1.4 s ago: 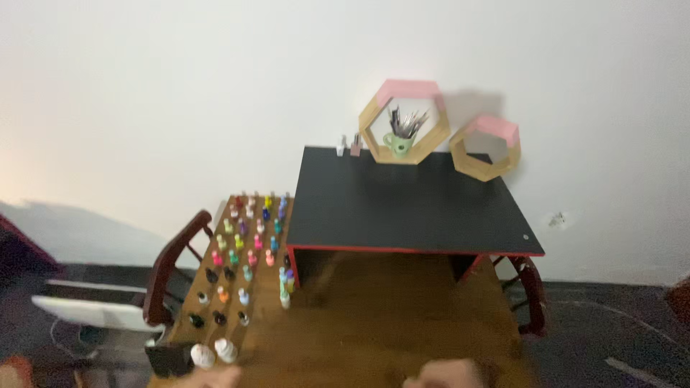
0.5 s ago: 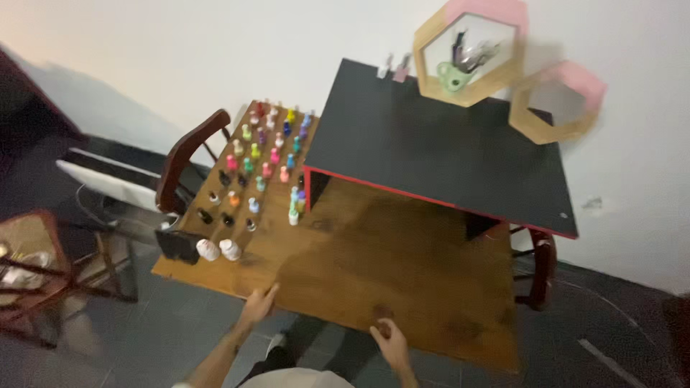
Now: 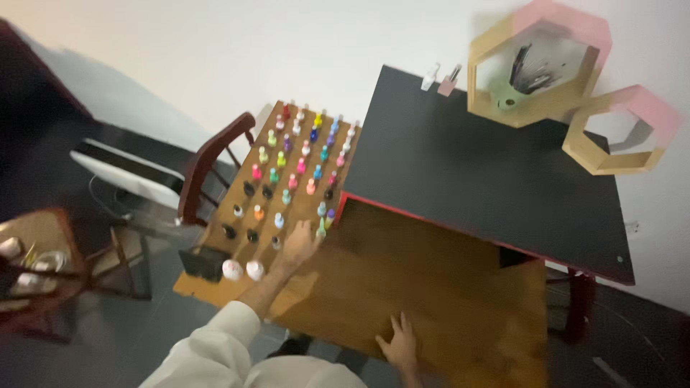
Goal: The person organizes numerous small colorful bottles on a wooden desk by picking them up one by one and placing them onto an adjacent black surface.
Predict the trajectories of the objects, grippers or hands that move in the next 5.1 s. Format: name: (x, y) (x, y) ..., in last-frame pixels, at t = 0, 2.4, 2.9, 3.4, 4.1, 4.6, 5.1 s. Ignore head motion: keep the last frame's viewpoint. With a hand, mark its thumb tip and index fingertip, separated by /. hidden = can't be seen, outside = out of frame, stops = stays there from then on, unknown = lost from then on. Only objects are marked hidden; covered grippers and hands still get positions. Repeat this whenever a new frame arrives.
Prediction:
white pump bottle with green top: (321, 227) (404, 70) (410, 65) stops
left hand: (321, 233)/(312, 227) (413, 59)/(397, 38) (287, 130)/(282, 138) (234, 201)/(225, 190) (227, 238)/(221, 247) (230, 261)/(225, 271) (229, 239)/(224, 248)

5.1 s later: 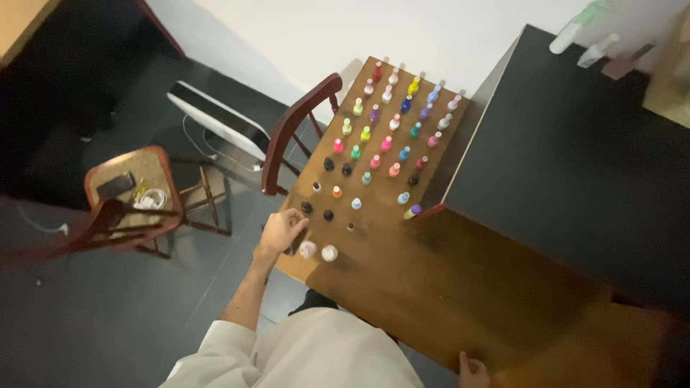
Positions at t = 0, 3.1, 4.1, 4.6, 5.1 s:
light blue nail polish bottle: (433, 95) (384, 63) (388, 193) (368, 190) (401, 210)
left hand: (306, 219)/(301, 227) (383, 63)/(380, 48) (398, 187)/(395, 159) (380, 179)/(370, 156) (410, 204)/(409, 179)

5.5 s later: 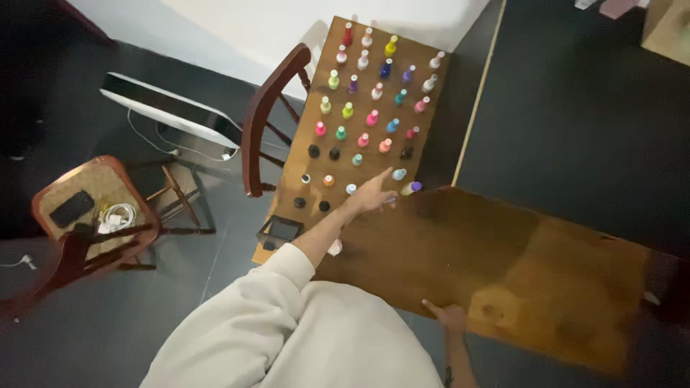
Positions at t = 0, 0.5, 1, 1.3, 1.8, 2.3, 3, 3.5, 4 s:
light blue nail polish bottle: (388, 200) (342, 189) (300, 203) (321, 210) (340, 186) (354, 179) (468, 74) (535, 16) (529, 17)
left hand: (393, 195)/(390, 167) (348, 176)/(336, 155) (309, 192)/(309, 176) (333, 208)/(333, 213) (352, 191)/(355, 182) (364, 186)/(368, 176) (478, 81)/(481, 73) (541, 22)/(540, 18) (534, 33)/(538, 16)

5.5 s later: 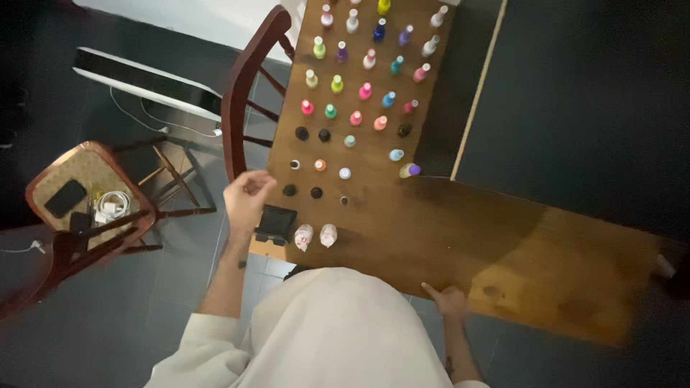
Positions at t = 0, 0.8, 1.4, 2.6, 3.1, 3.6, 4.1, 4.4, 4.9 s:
left hand: (274, 180)/(269, 173) (326, 202)/(330, 180) (361, 201)/(370, 173) (367, 131)/(373, 130) (378, 153)/(378, 147) (355, 119)/(351, 123) (352, 113)/(346, 120) stops

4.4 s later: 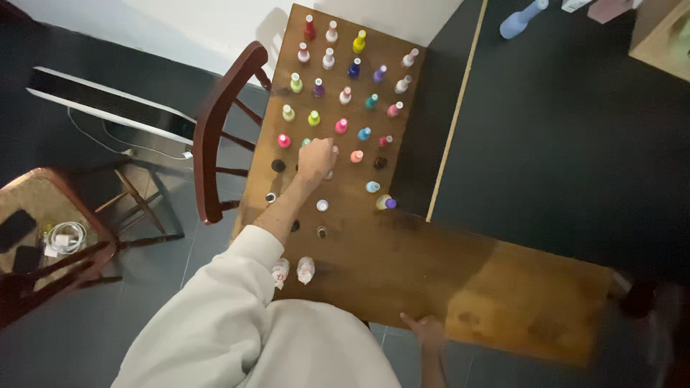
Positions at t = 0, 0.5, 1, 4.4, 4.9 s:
purple nail polish bottle: (379, 74) (379, 74) (379, 74) (538, 43) (555, 42)
left hand: (332, 148)/(327, 154) (332, 147)/(327, 153) (332, 148)/(328, 155) (549, 30)/(556, 16) (532, 58)/(541, 36)

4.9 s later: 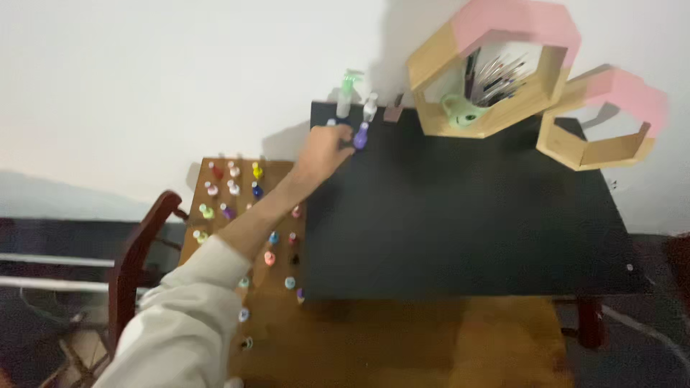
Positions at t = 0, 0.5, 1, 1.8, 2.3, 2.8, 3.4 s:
left hand: (349, 149)/(350, 134) (210, 328)/(191, 357) (183, 363)/(196, 358) (183, 354)/(173, 337) (187, 345)/(181, 328) (217, 248)/(212, 243) (231, 233)/(234, 234)

